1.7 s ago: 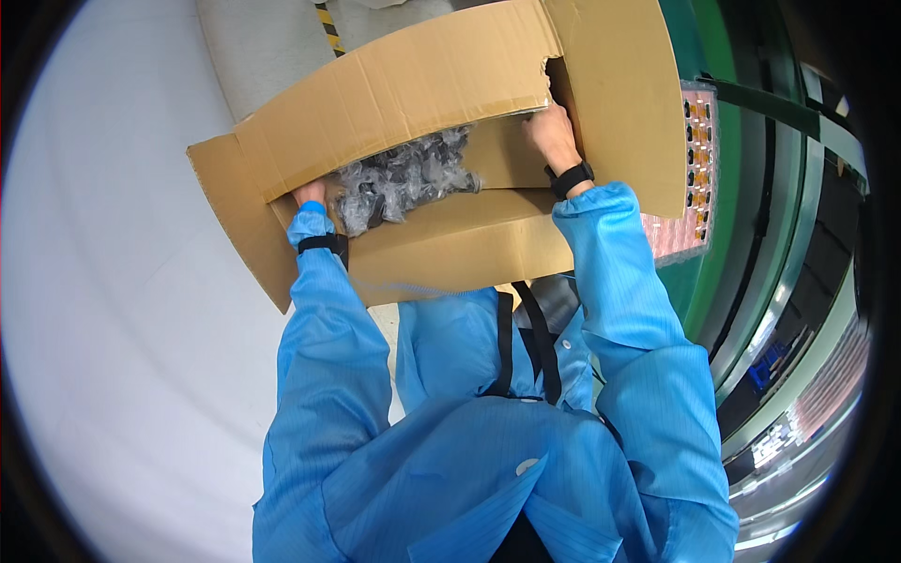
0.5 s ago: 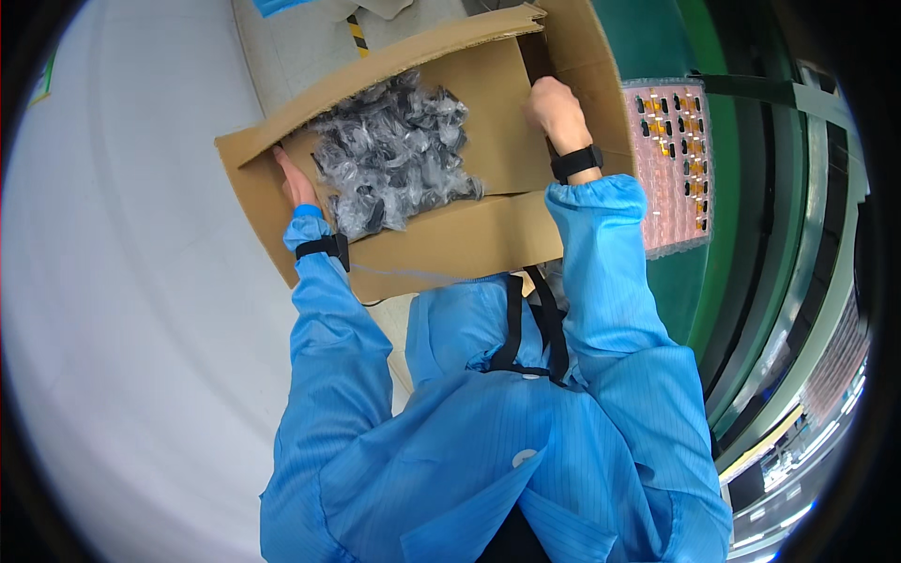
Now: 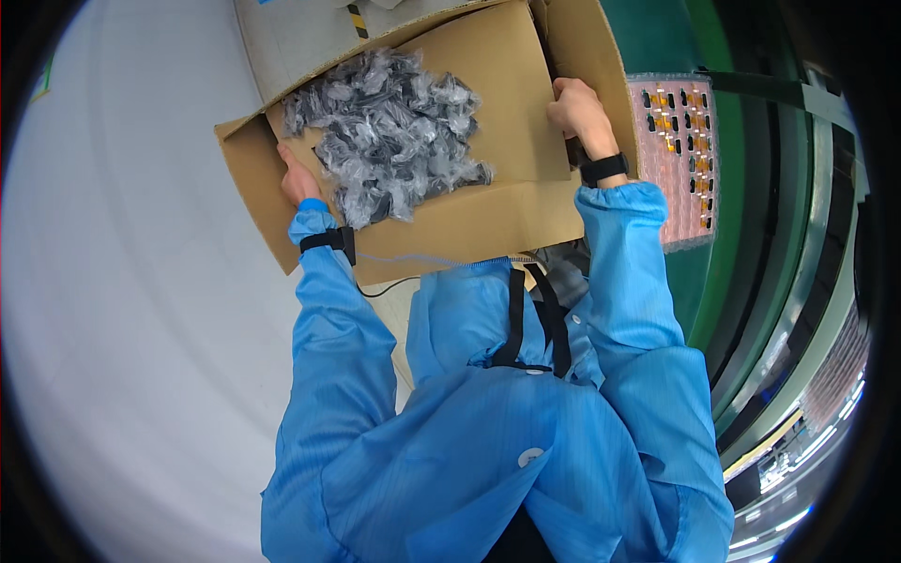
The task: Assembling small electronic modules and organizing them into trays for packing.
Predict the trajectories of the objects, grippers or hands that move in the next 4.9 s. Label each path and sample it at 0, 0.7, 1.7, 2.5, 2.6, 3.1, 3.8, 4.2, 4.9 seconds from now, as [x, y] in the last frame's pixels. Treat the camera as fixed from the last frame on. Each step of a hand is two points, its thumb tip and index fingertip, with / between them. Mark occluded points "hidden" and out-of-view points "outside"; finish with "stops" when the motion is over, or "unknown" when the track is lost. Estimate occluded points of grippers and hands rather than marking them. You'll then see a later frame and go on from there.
cardboard sheet with pile of bagged parts: [427, 124] [443, 119] [435, 120] [441, 121] [441, 121] [455, 127] [456, 127] [456, 130] [449, 143]
left hand: [279, 146]/[305, 164] [290, 141]/[322, 153] [301, 135]/[327, 146] [309, 133]/[330, 146] [310, 133]/[329, 147] [308, 139]/[324, 152] [312, 136]/[325, 149] [310, 136]/[324, 150] [311, 137]/[330, 155]
right hand: [560, 107]/[557, 102] [582, 121]/[581, 112] [572, 117]/[580, 99] [552, 141]/[570, 112] [553, 146]/[569, 119] [488, 196]/[480, 177] [504, 176]/[489, 162] [461, 222]/[443, 212] [419, 116]/[421, 97]

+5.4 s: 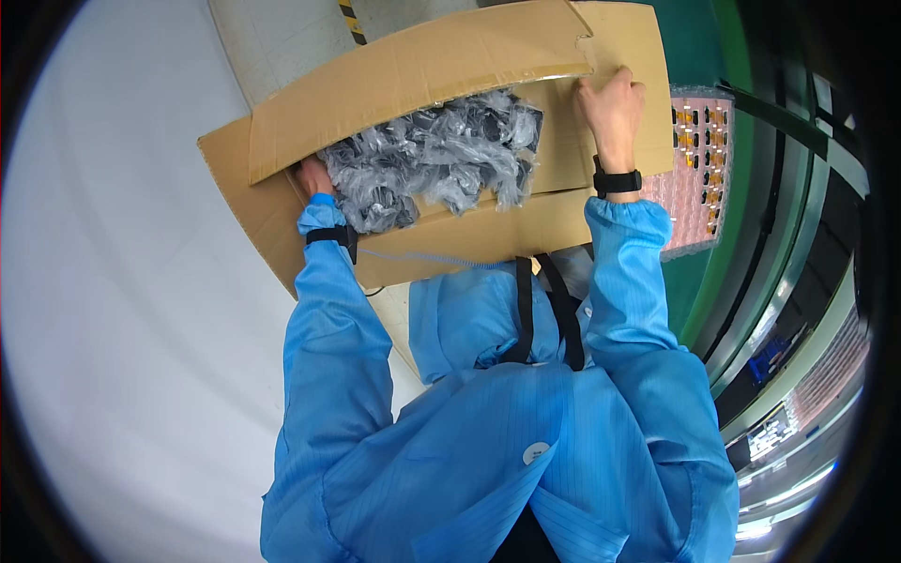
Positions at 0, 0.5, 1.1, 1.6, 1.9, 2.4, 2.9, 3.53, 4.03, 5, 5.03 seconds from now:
cardboard sheet with pile of bagged parts: [450, 141] [465, 140] [441, 131] [449, 132] [449, 131] stops
large plain cardboard sheet: hidden hidden hidden hidden hidden hidden hidden [848, 266] [848, 266] outside outside
left hand: [308, 148]/[298, 145] [331, 165]/[333, 162] [289, 135]/[311, 154] [284, 143]/[312, 159] [284, 142]/[312, 158] [281, 143]/[305, 150] [283, 142]/[309, 153] [287, 133]/[314, 149] [278, 137]/[303, 156] [301, 135]/[302, 148] [301, 139]/[299, 150]
right hand: [588, 81]/[620, 80] [593, 89]/[606, 94] [579, 101]/[592, 104] [588, 112]/[602, 114] [590, 115]/[604, 117] [590, 111]/[602, 112] [595, 111]/[608, 113] [601, 106]/[612, 108] [589, 105]/[599, 109] [450, 51]/[472, 21] [419, 43]/[439, 10]

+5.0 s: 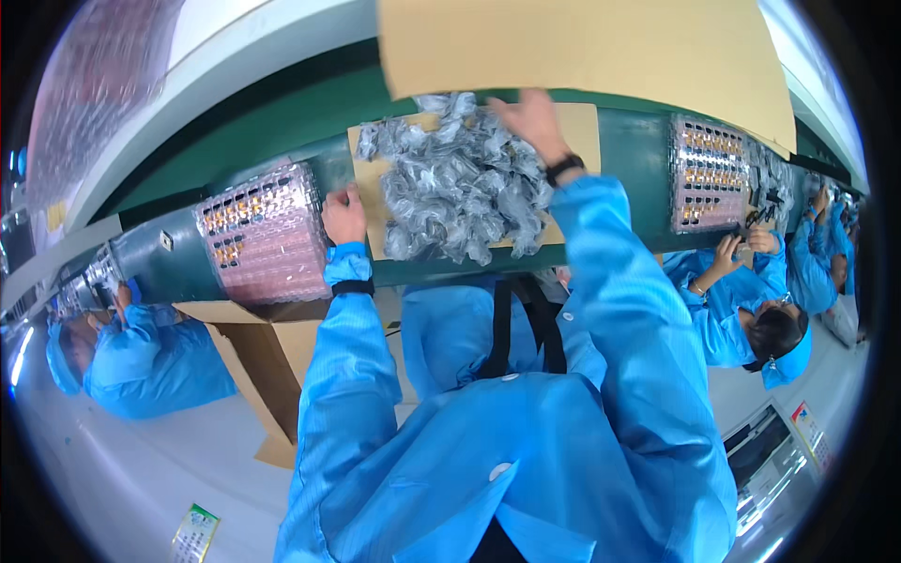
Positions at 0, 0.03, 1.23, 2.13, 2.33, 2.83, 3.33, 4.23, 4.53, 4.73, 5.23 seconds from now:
large plain cardboard sheet: [591, 45] [606, 44] outside outside outside outside outside hidden hidden hidden hidden
small bagged black part: hidden hidden hidden [250, 310] [253, 322] [266, 314] [475, 257] hidden hidden hidden hidden
left hand: [354, 181]/[350, 196] [354, 185]/[348, 197] [417, 261]/[418, 245] [255, 311]/[248, 309] [255, 327]/[254, 325] [266, 357]/[251, 341] [329, 361]/[319, 352] [374, 267]/[371, 261] [369, 279]/[373, 272] [368, 270]/[373, 264] [366, 247]/[365, 238]
right hand: [504, 108]/[520, 82] [476, 100]/[491, 71] [533, 194]/[538, 183] [272, 351]/[271, 348] [263, 344]/[262, 341] [263, 327]/[269, 319] [476, 238]/[488, 226] [424, 303]/[430, 300] [397, 285]/[393, 270] [398, 272]/[392, 259] [410, 253]/[412, 251]

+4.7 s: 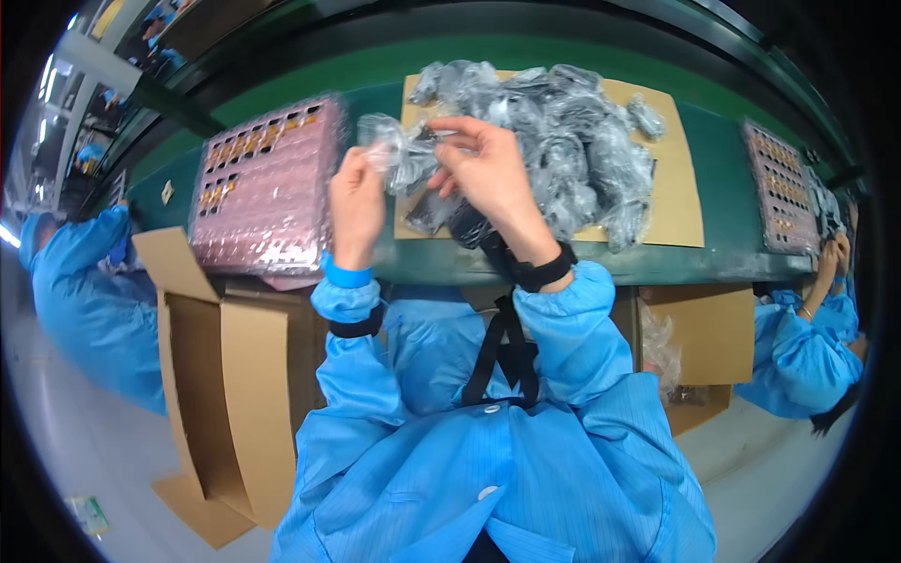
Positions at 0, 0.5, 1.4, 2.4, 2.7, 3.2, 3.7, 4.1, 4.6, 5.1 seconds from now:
cardboard sheet with pile of bagged parts: [552, 152] [552, 152] [552, 152] [552, 152] [552, 152] [545, 151] [552, 148] [547, 145] [534, 131] [534, 131]
clear plastic bag: [397, 152] [402, 145] [369, 151] [374, 133] [385, 136] [437, 119] hidden hidden hidden hidden
left hand: [374, 157]/[387, 157] [381, 126]/[383, 121] [378, 166]/[357, 130] [397, 227]/[363, 186] [387, 159]/[372, 148] [502, 220]/[467, 127] [554, 196]/[509, 118] [539, 194]/[485, 124] [407, 191]/[384, 156] [259, 276]/[240, 279]
right hand: [438, 143]/[428, 129] [468, 115]/[473, 113] [367, 120]/[365, 107] [381, 114]/[371, 109] [403, 112]/[402, 95] [594, 203]/[613, 153] [635, 174]/[651, 145] [630, 169]/[662, 144] [574, 190]/[592, 149] [272, 202]/[278, 141]

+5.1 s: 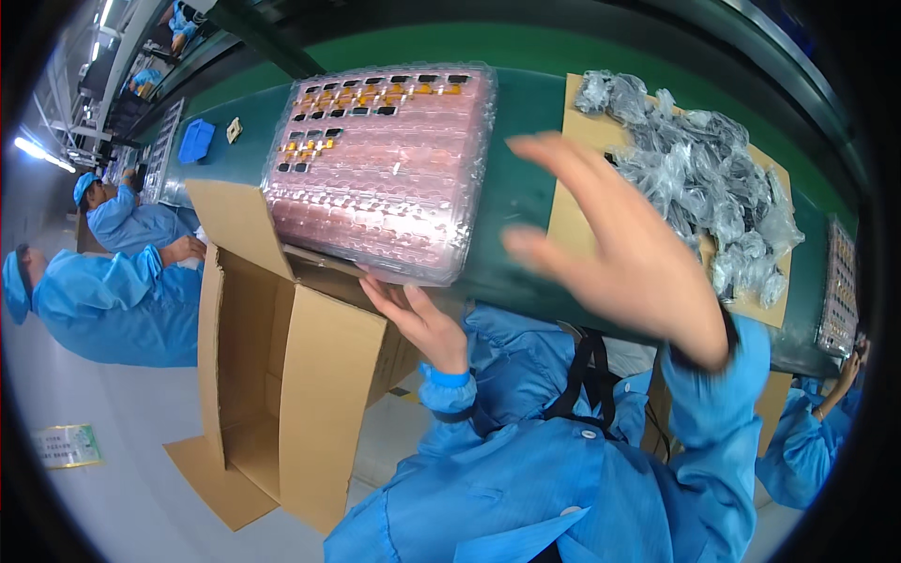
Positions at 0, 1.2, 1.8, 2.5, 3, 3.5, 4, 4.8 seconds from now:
clear plastic bag: hidden hidden hidden [676, 207] [721, 209] [702, 189] [708, 122] [645, 156]
black plastic housing: hidden hidden hidden hidden [721, 234] [703, 211] [651, 216] [687, 275]
stack of pink plastic trays: [380, 169] [420, 169] [430, 163] stops
left hand: [406, 288]/[367, 277] [468, 297]/[405, 268] [463, 283]/[414, 246] [663, 240]/[673, 205] [709, 226]/[697, 182] [700, 173]/[690, 160] [699, 141]/[704, 131] [649, 217]/[655, 193]
right hand: [524, 248]/[535, 153] [496, 77]/[507, 72] [498, 75]/[509, 61] [694, 201]/[694, 196] [758, 185]/[750, 182] [745, 222]/[747, 212] [659, 242]/[661, 229] [717, 278]/[698, 280]

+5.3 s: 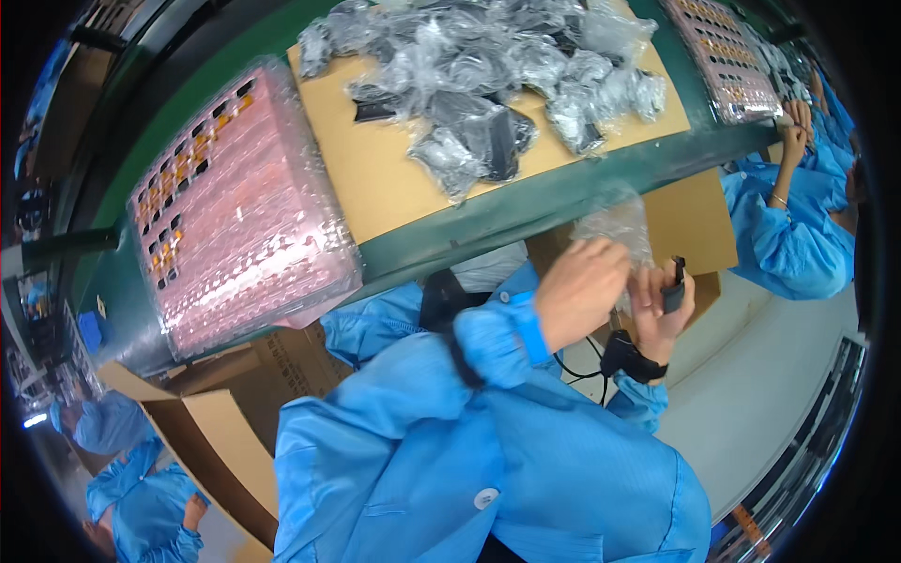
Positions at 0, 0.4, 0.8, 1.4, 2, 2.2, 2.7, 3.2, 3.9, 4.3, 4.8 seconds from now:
clear plastic bag: [614, 232] [639, 223] hidden hidden hidden hidden hidden hidden hidden hidden hidden
black plastic housing: [674, 289] [690, 320] [641, 293] [422, 244] [273, 244] [268, 263] [259, 260] [259, 260] [259, 260] [259, 260] [265, 248]
small module with orange flex cable: hidden hidden hidden [85, 293] [113, 248] [116, 242] [102, 276] [126, 312] [128, 352] [157, 330] [165, 321]
left hand: [596, 295]/[617, 274] [636, 258]/[637, 255] [607, 231]/[606, 230] [143, 365]/[132, 344] [107, 255]/[106, 261] [110, 248]/[106, 255] [110, 297]/[97, 286] [122, 326]/[124, 312] [130, 360]/[128, 351] [143, 337]/[139, 338] [170, 322]/[166, 317]
right hand: [683, 269]/[667, 295] [721, 302]/[711, 302] [693, 264]/[675, 264] [210, 352]/[219, 332] [117, 338]/[111, 325] [128, 343]/[125, 332] [91, 285]/[113, 296] [114, 307]/[132, 330] [121, 352]/[129, 350] [148, 330]/[154, 324] [158, 318]/[167, 317]

